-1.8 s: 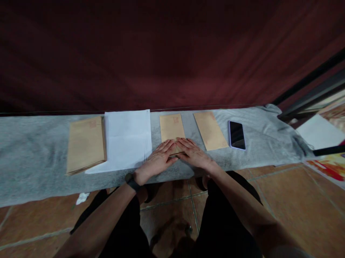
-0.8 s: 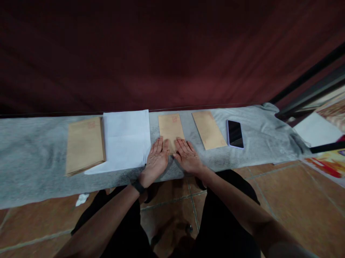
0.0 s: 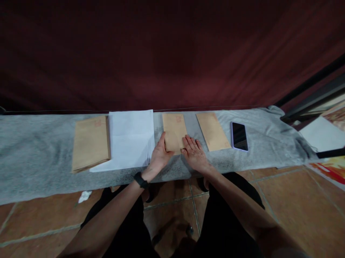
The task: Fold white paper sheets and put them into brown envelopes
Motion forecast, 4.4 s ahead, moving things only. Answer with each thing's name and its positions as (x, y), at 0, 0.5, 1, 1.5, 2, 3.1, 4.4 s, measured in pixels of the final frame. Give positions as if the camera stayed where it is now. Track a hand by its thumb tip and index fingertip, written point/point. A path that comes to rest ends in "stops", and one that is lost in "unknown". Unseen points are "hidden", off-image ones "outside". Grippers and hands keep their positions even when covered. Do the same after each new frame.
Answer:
brown envelope: (175, 133) (177, 128) (175, 129) (175, 129) (175, 129) (175, 129) (179, 125)
right hand: (183, 150)/(183, 139) (178, 151)/(177, 138) (176, 157)/(177, 143) (182, 157)/(178, 146) (182, 153)/(181, 142) (180, 158)/(182, 144) (182, 147)/(176, 155)

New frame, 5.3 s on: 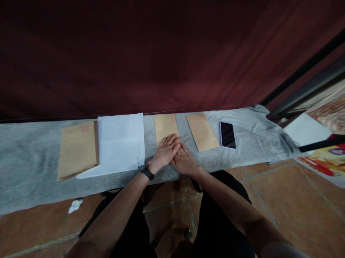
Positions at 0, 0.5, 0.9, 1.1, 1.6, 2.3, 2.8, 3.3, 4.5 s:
left hand: (178, 147)/(179, 140) (175, 127)/(175, 121) (174, 129)/(174, 122) (174, 138)/(176, 130) (174, 161)/(174, 149) (169, 166)/(165, 152) (169, 167)/(167, 154) (167, 162)/(166, 154) (166, 148)/(171, 158)
right hand: (169, 160)/(169, 147) (167, 158)/(169, 145) (170, 156)/(169, 146) (177, 151)/(170, 147) (173, 153)/(171, 145) (177, 162)/(180, 147) (170, 165)/(170, 152) (181, 153)/(180, 146) (172, 159)/(168, 150)

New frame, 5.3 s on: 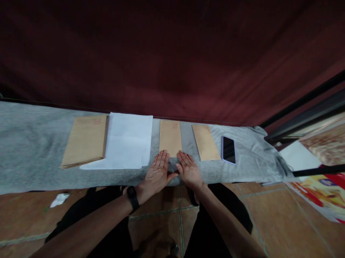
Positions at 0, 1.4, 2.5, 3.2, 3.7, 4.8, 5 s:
left hand: (177, 175)/(169, 155) (178, 140)/(180, 133) (171, 168)/(168, 154) (171, 171)/(166, 156) (170, 170)/(163, 156) (162, 155)/(162, 150) (169, 153)/(170, 148)

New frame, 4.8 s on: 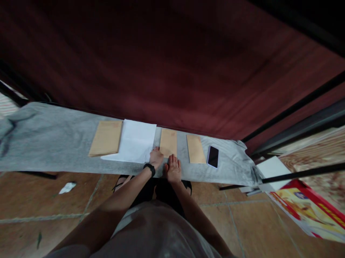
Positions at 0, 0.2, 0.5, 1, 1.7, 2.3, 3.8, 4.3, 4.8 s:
brown envelope: (168, 143) (171, 141) (177, 138) (183, 147) (197, 148) stops
white paper sheet: (137, 141) (137, 141) (137, 141) (137, 141) (137, 141) (137, 141) (148, 153) (171, 157) (170, 155)
left hand: (161, 155)/(161, 151) (166, 154)/(168, 150) (178, 152)/(177, 150) (180, 159)/(176, 149) (171, 167)/(171, 165) (160, 166)/(164, 164) (155, 173)/(160, 171) (173, 179)/(175, 173) (168, 165)/(170, 156)

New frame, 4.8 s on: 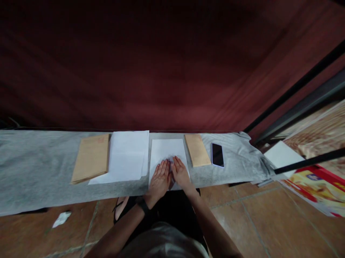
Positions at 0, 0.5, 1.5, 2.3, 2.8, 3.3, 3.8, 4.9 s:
white paper sheet: (169, 163) (168, 163) (168, 164) (169, 163) (168, 164) (168, 163) (168, 162) (169, 157)
left hand: (168, 175)/(169, 164) (165, 155)/(165, 147) (166, 149)/(164, 141) (168, 177)/(164, 165) (163, 184)/(162, 171) (167, 186)/(170, 175) (165, 185)/(165, 172) (156, 177)/(160, 172)
right hand: (173, 166)/(173, 158) (171, 154)/(172, 147) (173, 148)/(176, 142) (171, 175)/(172, 165) (185, 179)/(187, 168) (173, 179)/(173, 169) (176, 179)/(178, 168) (196, 169)/(192, 165)

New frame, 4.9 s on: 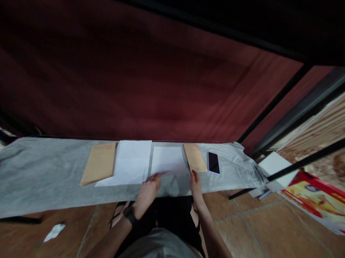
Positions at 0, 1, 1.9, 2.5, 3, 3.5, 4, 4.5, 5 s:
white paper sheet: (169, 161) (164, 179) (168, 167) (168, 167) (169, 166) (169, 167) (167, 169) stops
left hand: (157, 180)/(161, 176) (175, 199)/(175, 198) (162, 189)/(161, 190) (173, 186)/(170, 176) (165, 184)/(161, 174) (170, 168)/(171, 160) (166, 158)/(167, 152) (164, 156)/(164, 150) (164, 156)/(163, 149)
right hand: (193, 174)/(190, 170) (176, 177)/(174, 175) (178, 175)/(178, 166) (170, 179)/(170, 171) (178, 179)/(178, 169) (171, 166)/(171, 160) (170, 157)/(171, 152) (167, 155)/(167, 150) (171, 160)/(173, 154)

